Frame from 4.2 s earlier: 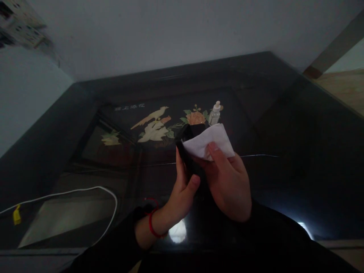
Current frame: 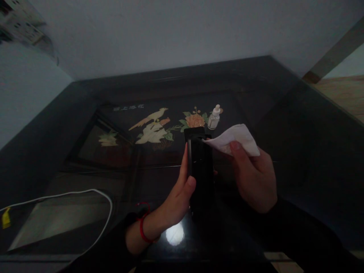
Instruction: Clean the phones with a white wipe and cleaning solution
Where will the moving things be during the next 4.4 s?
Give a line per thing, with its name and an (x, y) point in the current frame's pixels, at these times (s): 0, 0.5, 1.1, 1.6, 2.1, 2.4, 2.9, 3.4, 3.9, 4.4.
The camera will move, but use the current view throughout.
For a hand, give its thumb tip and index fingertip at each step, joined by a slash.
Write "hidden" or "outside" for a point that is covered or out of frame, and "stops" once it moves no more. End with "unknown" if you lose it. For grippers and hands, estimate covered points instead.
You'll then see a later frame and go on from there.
black phone case: (201, 174) (201, 176) (200, 180) (197, 177) (203, 179) (197, 173) (195, 172) (195, 171) (183, 169) (191, 166)
white wipe: (235, 140) (225, 149) (213, 161) (214, 158) (215, 156) (215, 169) (226, 160) (219, 154) (239, 137) (236, 130)
left hand: (191, 174)/(187, 148) (192, 179)/(188, 147) (187, 159)/(215, 169) (185, 159)/(211, 163) (191, 163)/(200, 155) (184, 159)/(203, 161) (183, 159)/(208, 165) (181, 158)/(209, 165) (172, 156)/(196, 157) (193, 167)/(194, 152)
right hand: (229, 141)/(220, 147) (219, 153)/(205, 150) (216, 163)/(199, 152) (216, 159)/(202, 150) (216, 158)/(201, 147) (214, 173)/(199, 164) (220, 165)/(208, 152) (220, 158)/(206, 146) (234, 140)/(222, 142) (231, 134)/(226, 131)

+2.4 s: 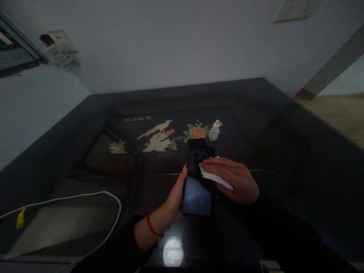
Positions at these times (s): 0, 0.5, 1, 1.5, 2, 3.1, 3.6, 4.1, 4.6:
black phone case: (199, 180) (198, 179) (197, 178) (187, 174) (194, 172) (198, 177) (200, 185) (192, 170) (191, 173)
white wipe: (215, 175) (225, 168) (219, 162) (235, 148) (233, 142) (210, 157) (198, 171) (195, 190) (188, 200)
left hand: (188, 166)/(204, 169) (187, 166)/(209, 172) (185, 165)/(210, 173) (178, 163)/(199, 165) (196, 173)/(197, 160) (189, 167)/(207, 173) (193, 170)/(207, 173) (177, 159)/(201, 159) (177, 159)/(200, 159)
right hand: (214, 179)/(202, 170) (219, 171)/(209, 160) (220, 165)/(207, 155) (231, 151)/(221, 152) (229, 145)/(225, 143) (207, 170)/(195, 156) (204, 173)/(191, 161) (197, 192)/(185, 183) (191, 204)/(179, 196)

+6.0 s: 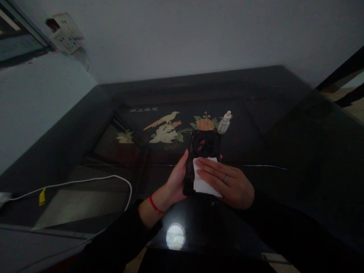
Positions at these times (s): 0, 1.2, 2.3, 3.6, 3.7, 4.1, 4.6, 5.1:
black phone case: (202, 164) (195, 161) (199, 164) (205, 170) (207, 172) (211, 180) (211, 180) (201, 168)
white wipe: (205, 178) (215, 168) (221, 176) (249, 163) (253, 152) (209, 179) (225, 157) (216, 185)
left hand: (189, 152)/(215, 157) (184, 150)/(204, 147) (188, 153)/(209, 152) (190, 153)/(218, 161) (192, 154)/(221, 161) (194, 156)/(217, 165) (195, 156)/(217, 159) (183, 152)/(210, 154)
right hand: (207, 186)/(196, 175) (213, 186)/(204, 166) (222, 187)/(211, 169) (247, 165)/(232, 153) (252, 157)/(236, 143) (211, 182)/(200, 172) (221, 170)/(211, 155) (218, 189)/(208, 181)

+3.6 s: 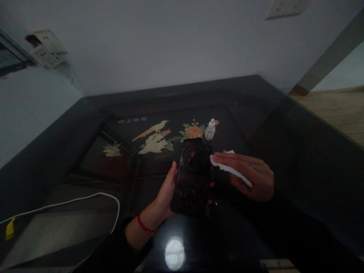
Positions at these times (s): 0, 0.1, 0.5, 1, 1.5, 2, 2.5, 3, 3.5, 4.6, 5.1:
black phone case: (193, 178) (195, 181) (199, 188) (199, 188) (190, 177) (199, 190) (194, 177) (194, 176) (188, 173) (187, 173) (189, 175)
white wipe: (230, 168) (233, 157) (194, 188) (208, 165) (203, 194) (214, 166) (211, 180) (193, 215) (190, 216) (208, 186) (243, 169)
left hand: (178, 162)/(204, 168) (179, 163)/(207, 168) (181, 166)/(205, 171) (182, 165)/(204, 166) (171, 162)/(197, 161) (183, 165)/(208, 166) (179, 163)/(198, 161) (178, 164)/(205, 167) (173, 160)/(196, 156) (174, 161)/(193, 157) (173, 160)/(203, 162)
right hand: (230, 171)/(215, 160) (234, 162)/(218, 150) (197, 191)/(186, 181) (205, 178)/(195, 164) (204, 197)/(195, 190) (216, 172)/(201, 158) (209, 186)/(195, 171) (194, 212)/(183, 206) (191, 216)/(179, 209) (209, 190)/(195, 180) (237, 173)/(221, 160)

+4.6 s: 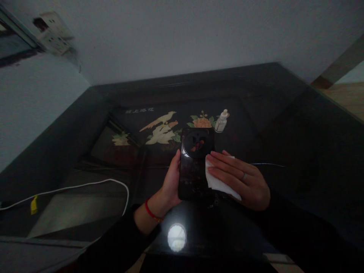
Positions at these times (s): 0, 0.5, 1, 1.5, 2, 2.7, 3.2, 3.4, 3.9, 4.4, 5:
black phone case: (196, 165) (200, 167) (210, 177) (210, 181) (209, 177) (205, 173) (208, 176) (210, 180) (207, 176) (200, 169) (210, 180)
white wipe: (220, 179) (265, 162) (237, 157) (218, 172) (214, 183) (231, 161) (226, 160) (214, 171) (231, 164) (219, 180) (223, 165)
left hand: (183, 152)/(203, 149) (183, 151)/(215, 154) (199, 161)/(221, 167) (200, 162)/(209, 160) (197, 162)/(212, 166) (193, 158)/(210, 158) (197, 161)/(214, 162) (195, 165)/(206, 162) (196, 160)/(213, 158) (186, 155)/(208, 153) (198, 163)/(209, 163)
right hand: (221, 183)/(207, 172) (256, 167)/(238, 152) (237, 166)/(225, 145) (221, 179)/(207, 163) (217, 187)/(202, 177) (227, 174)/(216, 153) (224, 171)/(213, 152) (214, 180)/(201, 164) (227, 177)/(215, 156) (223, 193)/(207, 173) (221, 180)/(208, 161)

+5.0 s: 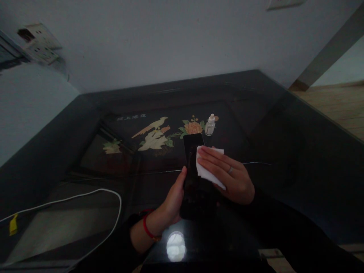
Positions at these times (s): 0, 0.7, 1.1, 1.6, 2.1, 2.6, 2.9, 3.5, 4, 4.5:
black phone case: (200, 182) (198, 180) (196, 177) (193, 174) (198, 177) (195, 175) (198, 178) (191, 173) (195, 177) (193, 174)
white wipe: (209, 167) (214, 164) (212, 169) (207, 179) (220, 161) (204, 184) (222, 160) (204, 184) (203, 180) (208, 176)
right hand: (208, 181)/(195, 164) (210, 181)/(198, 162) (209, 184)/(197, 165) (210, 188)/(196, 170) (218, 171)/(204, 156) (207, 190)/(192, 179) (221, 170)/(206, 154) (208, 193)/(193, 177) (206, 185)/(191, 175) (209, 186)/(197, 167)

